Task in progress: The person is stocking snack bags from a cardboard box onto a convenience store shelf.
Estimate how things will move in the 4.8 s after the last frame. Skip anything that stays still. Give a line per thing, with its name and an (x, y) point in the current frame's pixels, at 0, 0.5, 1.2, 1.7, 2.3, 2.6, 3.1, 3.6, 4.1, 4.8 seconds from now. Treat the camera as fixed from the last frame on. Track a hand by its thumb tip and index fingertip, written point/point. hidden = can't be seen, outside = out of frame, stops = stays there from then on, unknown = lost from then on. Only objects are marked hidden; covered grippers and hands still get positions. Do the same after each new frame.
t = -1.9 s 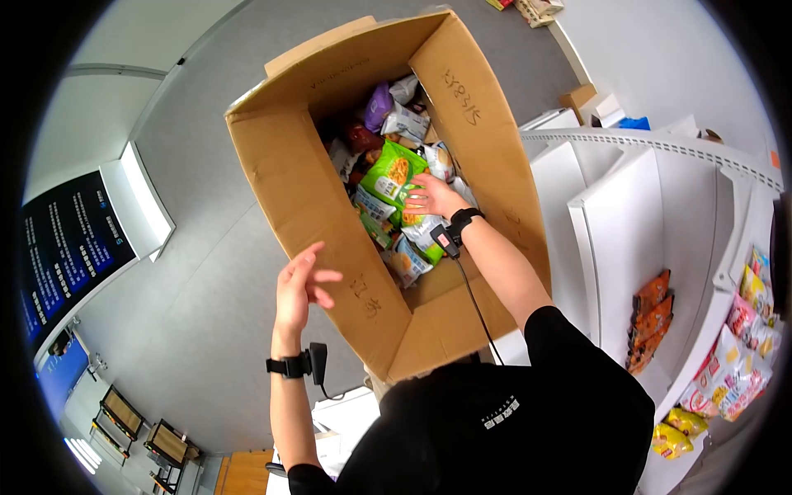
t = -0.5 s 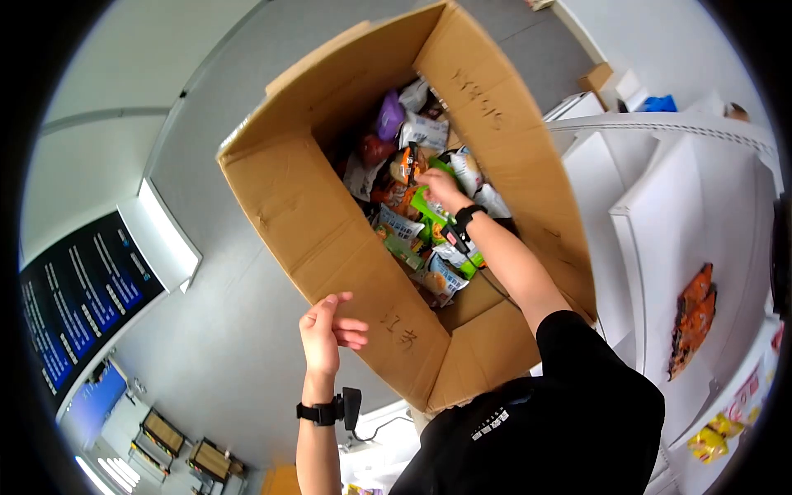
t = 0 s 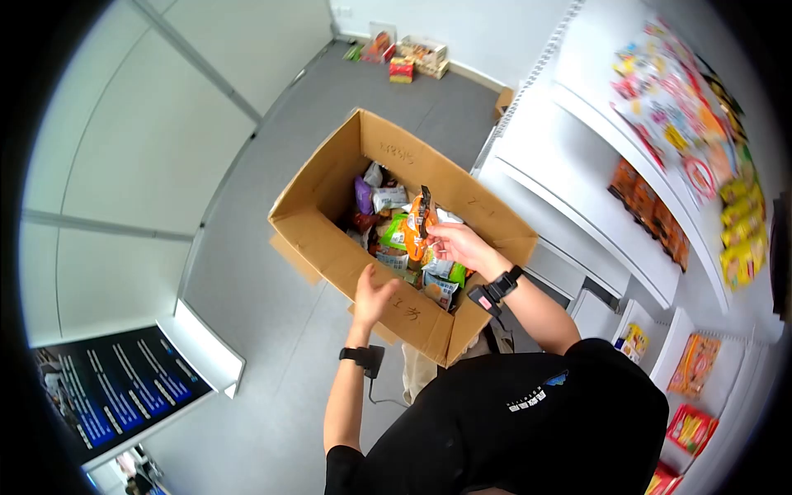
orange snack bag: (418, 225) (486, 331) (607, 416) (606, 409) (674, 332) (688, 285) (673, 237) hidden hidden hidden
left hand: (392, 280)/(369, 262) (485, 341)/(489, 321) (607, 391)/(610, 390) (589, 388)/(589, 391) (591, 343)/(591, 349) (591, 327)/(592, 327) (591, 311)/(597, 311) (571, 346)/(574, 336) (459, 384)/(474, 379) (382, 349)/(394, 336)
right hand: (431, 226)/(431, 235) (536, 339)/(525, 327) (624, 436)/(613, 427) (627, 423)/(620, 420) (673, 354)/(669, 346) (688, 305)/(684, 296) (681, 239)/(672, 237) (658, 260)/(644, 262) (583, 304)/(568, 307) (479, 224)/(473, 232)

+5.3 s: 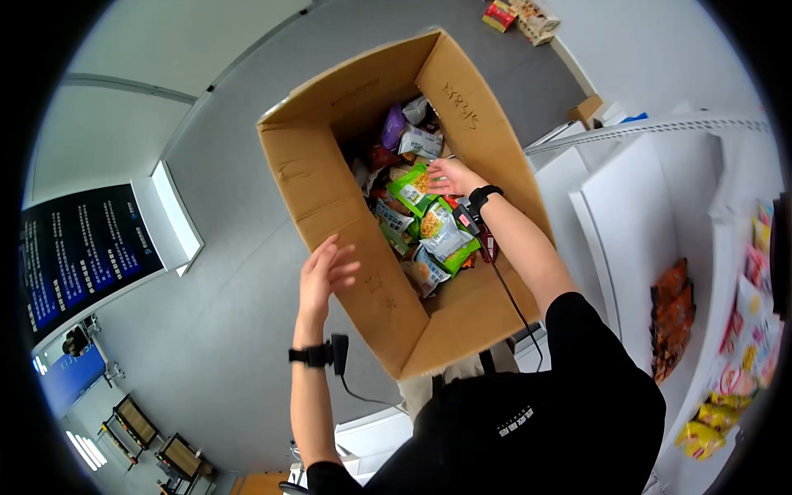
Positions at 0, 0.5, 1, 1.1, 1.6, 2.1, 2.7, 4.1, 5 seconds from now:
orange snack bag: hidden hidden (405, 161) (400, 176) (386, 318) (481, 441) outside (659, 407) (663, 399)
left hand: (329, 247)/(336, 239) (327, 246)/(341, 251) (328, 244)/(343, 249) (327, 245)/(343, 250) (346, 269)/(377, 269) (476, 383)/(481, 375) (504, 481)/(501, 476) (628, 447)/(627, 434) (607, 450)/(604, 441)
right hand: (430, 165)/(429, 171) (405, 155)/(403, 155) (408, 167)/(409, 170) (410, 175)/(407, 177) (448, 336)/(434, 341) (520, 462)/(511, 454) outside (650, 406)/(650, 401) (648, 413)/(641, 396)

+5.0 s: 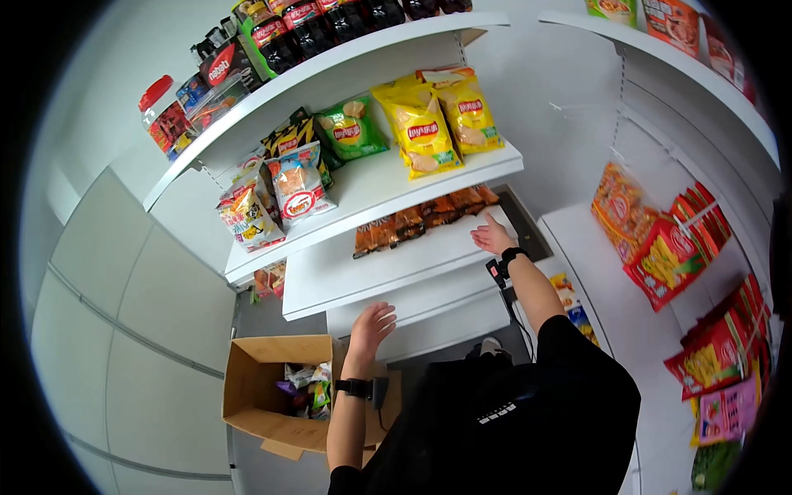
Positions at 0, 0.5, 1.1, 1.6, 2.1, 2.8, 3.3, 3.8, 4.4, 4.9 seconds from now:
orange snack bag: hidden hidden hidden hidden hidden hidden hidden hidden (299, 404) (276, 374)
left hand: (373, 305)/(385, 306) (374, 360)/(387, 361) (353, 463)/(362, 464) (282, 468)/(292, 465) (248, 446)/(257, 442) (240, 415)/(242, 420) (246, 421)/(250, 426) (248, 423)/(253, 428) (247, 421)/(252, 424) (242, 419)/(248, 419)
right hand: (487, 212)/(477, 228) (535, 323)/(522, 332) (528, 427)/(522, 429) (379, 416)/(377, 418) (299, 392)/(300, 396) (274, 389)/(283, 397) (298, 414)/(301, 417) (307, 413)/(301, 403) (303, 405)/(309, 402) (276, 378)/(281, 382)

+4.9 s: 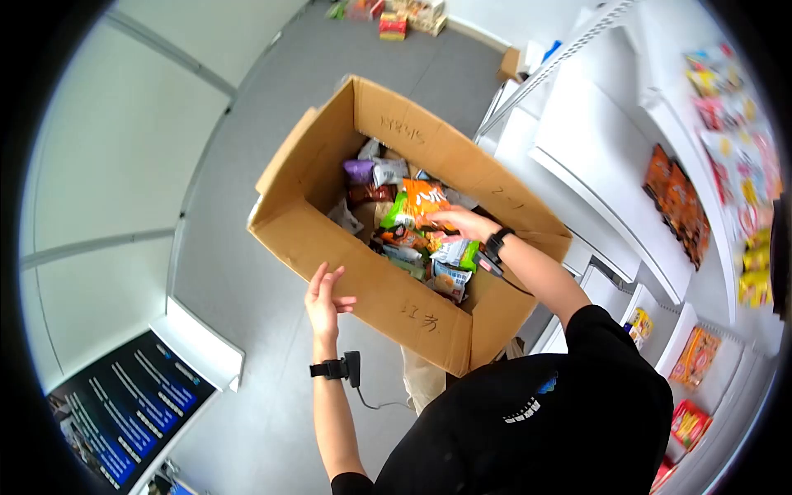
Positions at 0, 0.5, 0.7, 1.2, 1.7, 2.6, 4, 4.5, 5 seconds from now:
orange snack bag: (427, 203) (476, 314) (529, 343) (584, 445) (580, 488) (638, 425) (681, 217) hidden hidden
left hand: (327, 276)/(326, 265) (437, 356)/(436, 318) (491, 381)/(497, 354) (552, 453)/(560, 445) (581, 491)/(587, 477) (638, 429)/(637, 420) (625, 308)/(619, 294) (605, 371)/(601, 366) (531, 408)/(534, 406)
right hand: (430, 217)/(423, 218) (467, 349)/(458, 324) (507, 388)/(509, 356) (610, 444)/(605, 435) (605, 487)/(600, 479) (621, 450)/(609, 438) (700, 221)/(686, 214) (666, 322)/(651, 314) (610, 404)/(602, 403)

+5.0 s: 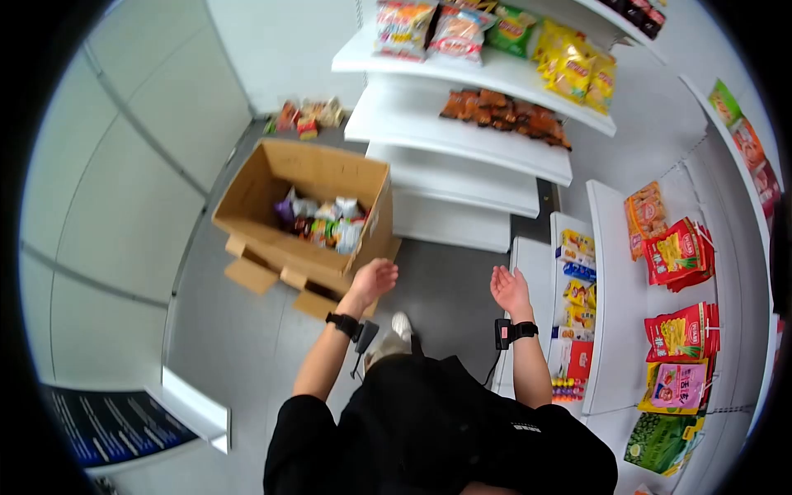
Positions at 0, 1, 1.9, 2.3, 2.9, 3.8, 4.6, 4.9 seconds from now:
orange snack bag: hidden hidden hidden hidden (297, 214) (321, 214) (456, 305) (486, 298)
left hand: (383, 260)/(393, 264) (259, 241)/(269, 242) (248, 221)/(257, 227) (250, 223)/(259, 228) (249, 221)/(258, 225) (297, 187)/(317, 202) (441, 279)/(457, 286) (449, 281)/(454, 295)
right hand: (517, 267)/(503, 267) (375, 204)/(364, 211) (297, 210)/(301, 217) (300, 225)/(304, 226) (296, 205)/(301, 207) (333, 175)/(334, 184) (484, 316)/(473, 322) (508, 307)/(500, 307)

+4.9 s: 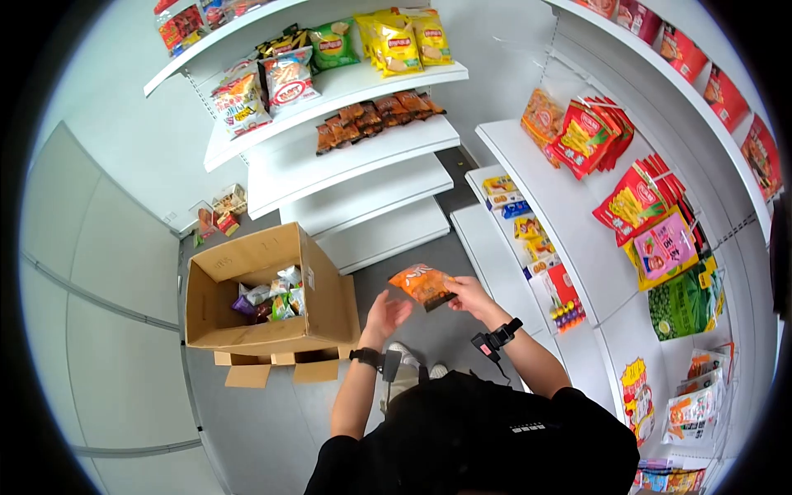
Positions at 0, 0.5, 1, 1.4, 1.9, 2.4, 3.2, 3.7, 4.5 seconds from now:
orange snack bag: (423, 286) (400, 195) (387, 128) (390, 112) (386, 112) hidden hidden hidden hidden
left hand: (387, 290)/(401, 298) (342, 247)/(355, 251) (306, 213)/(317, 217) (302, 162)/(314, 165) (279, 202)/(291, 201) (295, 252)/(307, 253) (329, 343)/(339, 343) (242, 361)/(252, 356) (217, 327)/(226, 333)
right hand: (446, 282)/(441, 287) (420, 207)/(416, 203) (400, 134)/(400, 131) (387, 103)/(386, 104) (384, 108)/(386, 105) (395, 177)/(395, 175) (432, 267)/(426, 271) (280, 271)/(279, 279) (267, 285)/(276, 293)

